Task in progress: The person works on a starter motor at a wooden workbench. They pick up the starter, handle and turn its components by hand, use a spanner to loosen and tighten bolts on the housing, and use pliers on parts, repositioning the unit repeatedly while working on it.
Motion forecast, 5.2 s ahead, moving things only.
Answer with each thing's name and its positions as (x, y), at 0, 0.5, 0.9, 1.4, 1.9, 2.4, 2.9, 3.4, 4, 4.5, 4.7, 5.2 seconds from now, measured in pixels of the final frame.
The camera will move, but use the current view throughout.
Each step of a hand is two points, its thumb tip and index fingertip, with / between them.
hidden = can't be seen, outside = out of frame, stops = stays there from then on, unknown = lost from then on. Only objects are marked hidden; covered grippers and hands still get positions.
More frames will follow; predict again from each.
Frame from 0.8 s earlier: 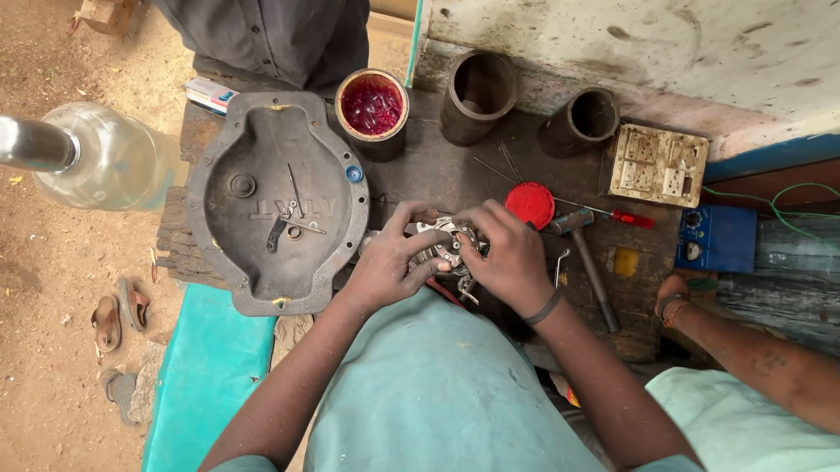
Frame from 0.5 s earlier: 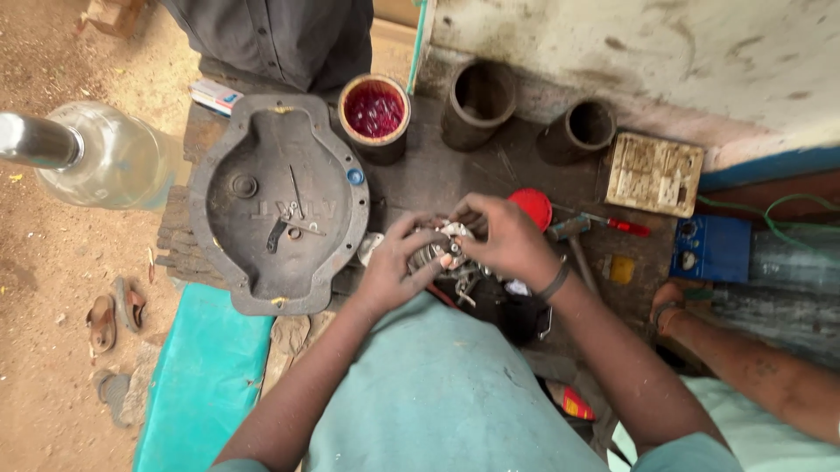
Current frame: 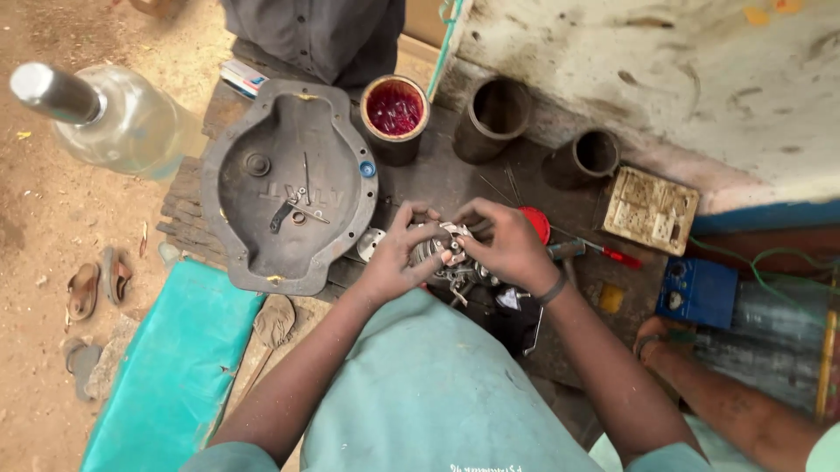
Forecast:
left hand: (448, 261)/(449, 237) (454, 254)/(450, 238) (448, 246)/(440, 229) (457, 244)/(445, 227) (453, 244)/(446, 228) (453, 244)/(448, 230) (449, 246)/(445, 230) (454, 249)/(447, 232) (467, 258)/(449, 236) (453, 259)/(446, 235) stops

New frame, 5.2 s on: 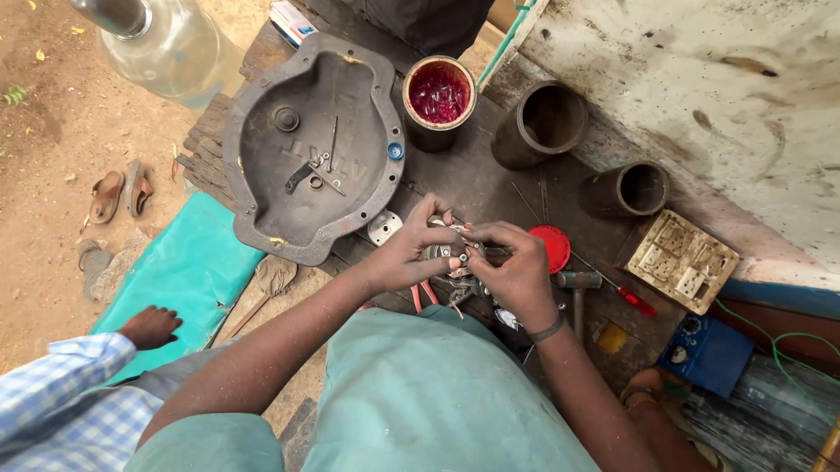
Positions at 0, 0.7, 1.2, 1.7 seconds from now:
left hand: (458, 272)/(463, 252) (459, 273)/(470, 233) (467, 274)/(467, 229) (465, 275)/(461, 228)

